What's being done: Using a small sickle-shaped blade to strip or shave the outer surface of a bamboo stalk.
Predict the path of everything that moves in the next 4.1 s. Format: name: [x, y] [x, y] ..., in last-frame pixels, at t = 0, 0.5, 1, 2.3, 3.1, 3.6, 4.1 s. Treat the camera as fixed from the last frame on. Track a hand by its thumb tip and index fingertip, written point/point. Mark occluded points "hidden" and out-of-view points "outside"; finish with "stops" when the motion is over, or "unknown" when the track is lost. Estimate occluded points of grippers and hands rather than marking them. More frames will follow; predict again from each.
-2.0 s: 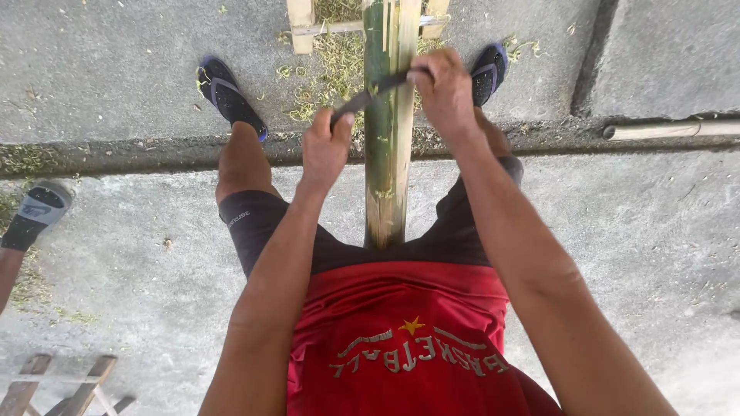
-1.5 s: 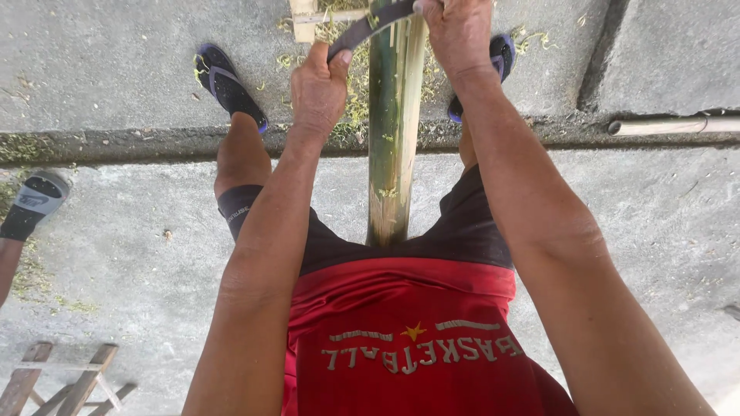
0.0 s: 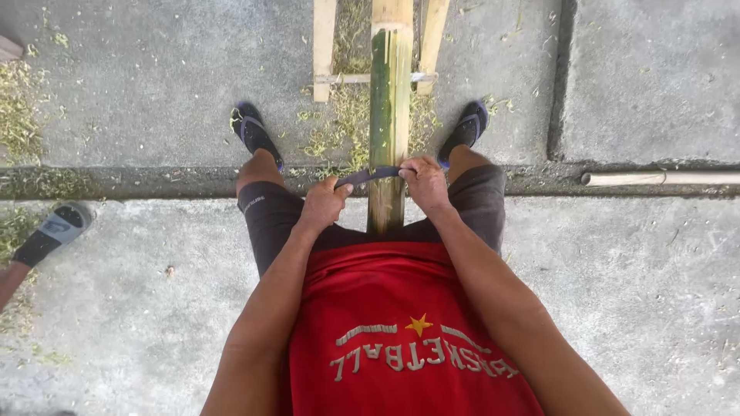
small curved sickle blade: [364, 176] [351, 171] [283, 180] [363, 82] [367, 176] [366, 79] [364, 99]
left hand: [351, 187]/[342, 196] [330, 189]/[323, 191] [274, 211]/[277, 217] [347, 100]/[342, 107] [350, 184]/[342, 185] [346, 96]/[341, 105] [346, 114]/[340, 119]
right hand: [402, 174]/[404, 169] [393, 172]/[390, 168] [358, 202]/[359, 193] [402, 67]/[404, 70] [406, 168]/[406, 165] [409, 66]/[408, 72] [403, 91]/[406, 94]

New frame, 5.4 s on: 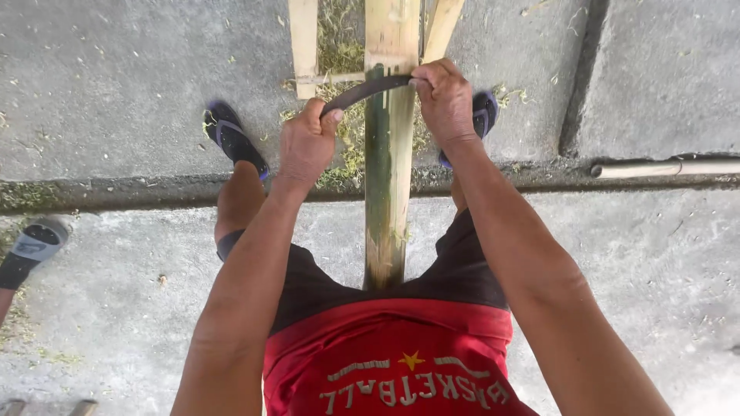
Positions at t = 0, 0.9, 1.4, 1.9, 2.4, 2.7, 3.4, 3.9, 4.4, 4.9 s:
small curved sickle blade: [361, 90] [369, 190] [369, 77] [366, 162] [374, 196] [377, 166] [361, 171] [364, 187] [368, 213] [360, 125]
left hand: [339, 114]/[330, 122] [344, 200]/[332, 202] [344, 99]/[336, 106] [343, 178]/[332, 182] [354, 211]/[342, 208] [350, 188]/[338, 189] [338, 193]/[326, 194] [339, 204]/[327, 203] [345, 223]/[336, 223] [335, 140]/[327, 148]
right hand: [414, 78]/[415, 81] [415, 176]/[416, 177] [421, 56]/[421, 65] [409, 155]/[412, 151] [421, 189]/[421, 189] [425, 160]/[425, 165] [406, 174]/[410, 174] [411, 182]/[410, 184] [412, 206]/[414, 204] [414, 116]/[415, 122]

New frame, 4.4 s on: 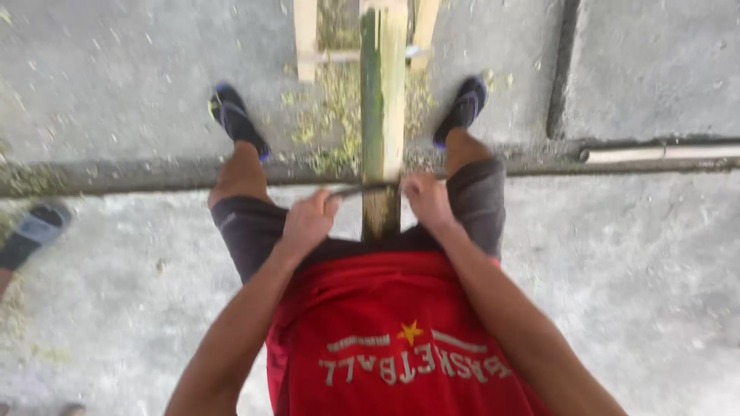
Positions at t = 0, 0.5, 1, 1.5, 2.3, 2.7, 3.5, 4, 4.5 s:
small curved sickle blade: [362, 188] [355, 103] [358, 61] [356, 113] [352, 89] [351, 86] [351, 125] [356, 71] [354, 63]
left hand: [340, 197]/[331, 198] [331, 116]/[323, 124] [336, 82]/[334, 88] [334, 131]/[330, 138] [332, 107]/[325, 117] [333, 107]/[327, 117] [332, 135]/[323, 141] [334, 82]/[330, 92] [336, 84]/[332, 94]
right hand: [404, 183]/[405, 181] [406, 95]/[406, 100] [417, 54]/[419, 60] [404, 108]/[406, 106] [406, 74]/[404, 83] [407, 80]/[403, 85] [402, 92]/[401, 102] [414, 55]/[408, 63] [400, 49]/[406, 53]

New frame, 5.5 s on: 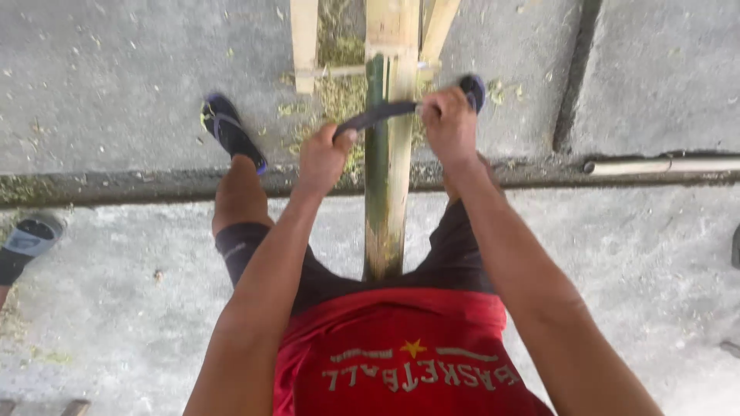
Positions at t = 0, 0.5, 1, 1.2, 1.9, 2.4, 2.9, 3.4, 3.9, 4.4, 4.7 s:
small curved sickle blade: [372, 116] [382, 108] [382, 115] [376, 132] [378, 178] [375, 155] [377, 110] [329, 186] [301, 200] [307, 175] [317, 170]
left hand: [354, 130]/[351, 140] [358, 127]/[355, 139] [357, 127]/[356, 137] [354, 136]/[349, 146] [358, 189]/[346, 194] [351, 169]/[343, 181] [357, 127]/[349, 139] [331, 224]/[329, 231] [310, 233]/[309, 224] [315, 217]/[318, 216] [304, 201]/[317, 214]
right hand: [430, 97]/[428, 103] [434, 106]/[432, 110] [439, 116]/[433, 120] [433, 125]/[429, 132] [422, 178]/[426, 178] [426, 149]/[424, 155] [437, 96]/[431, 108] [428, 189]/[434, 173] [369, 191]/[381, 151] [383, 105]/[416, 62] [398, 173]/[423, 141]

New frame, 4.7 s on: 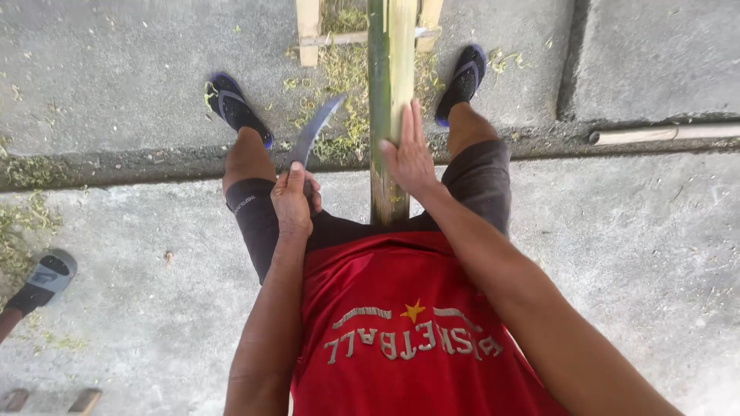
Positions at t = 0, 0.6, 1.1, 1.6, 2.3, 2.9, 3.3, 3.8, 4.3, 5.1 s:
small curved sickle blade: [308, 134] [360, 116] [365, 143] [369, 155] [376, 172] [380, 153] [381, 174] [383, 151] [384, 144] [387, 160]
left hand: [295, 165]/[309, 179] [346, 126]/[344, 136] [351, 153]/[340, 158] [354, 164]/[346, 167] [358, 164]/[346, 163] [361, 166]/[350, 170] [364, 170]/[354, 174] [373, 164]/[363, 172] stops
right hand: [388, 137]/[413, 105] [394, 105]/[400, 97] [400, 138]/[412, 142] [403, 151]/[413, 156] [412, 161]/[418, 163] [411, 155]/[418, 157] [417, 166]/[422, 160] [413, 160]/[413, 151] [416, 154]/[418, 151] [421, 156]/[427, 156]

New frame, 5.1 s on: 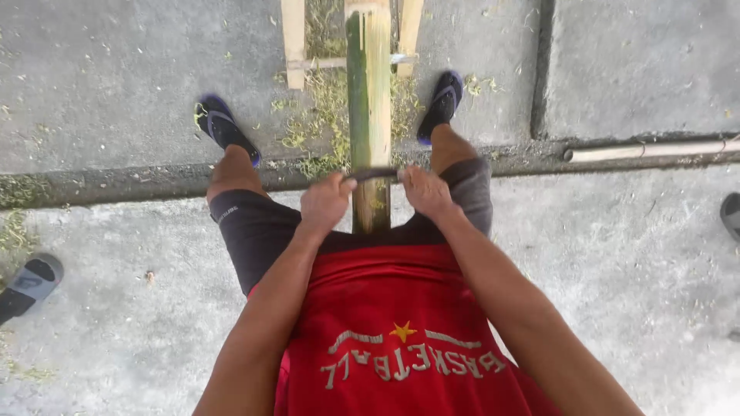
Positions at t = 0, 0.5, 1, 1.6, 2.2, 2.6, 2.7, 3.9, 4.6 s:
small curved sickle blade: [369, 173] [360, 169] [281, 138] [346, 150] [370, 129] [366, 106] [364, 107] [369, 97] [374, 107]
left hand: [352, 179]/[341, 182] [347, 181]/[337, 184] [279, 172]/[284, 179] [335, 187]/[336, 189] [323, 128]/[310, 101] [319, 78]/[303, 70] [319, 78]/[312, 70] [323, 51]/[329, 45] [327, 57]/[332, 43]
right hand: [401, 170]/[408, 171] [396, 167]/[406, 169] [346, 212]/[347, 183] [417, 132]/[417, 133] [429, 98]/[416, 100] [415, 83]/[430, 75] [415, 81]/[433, 68] [424, 66]/[422, 52] [420, 80]/[420, 63]

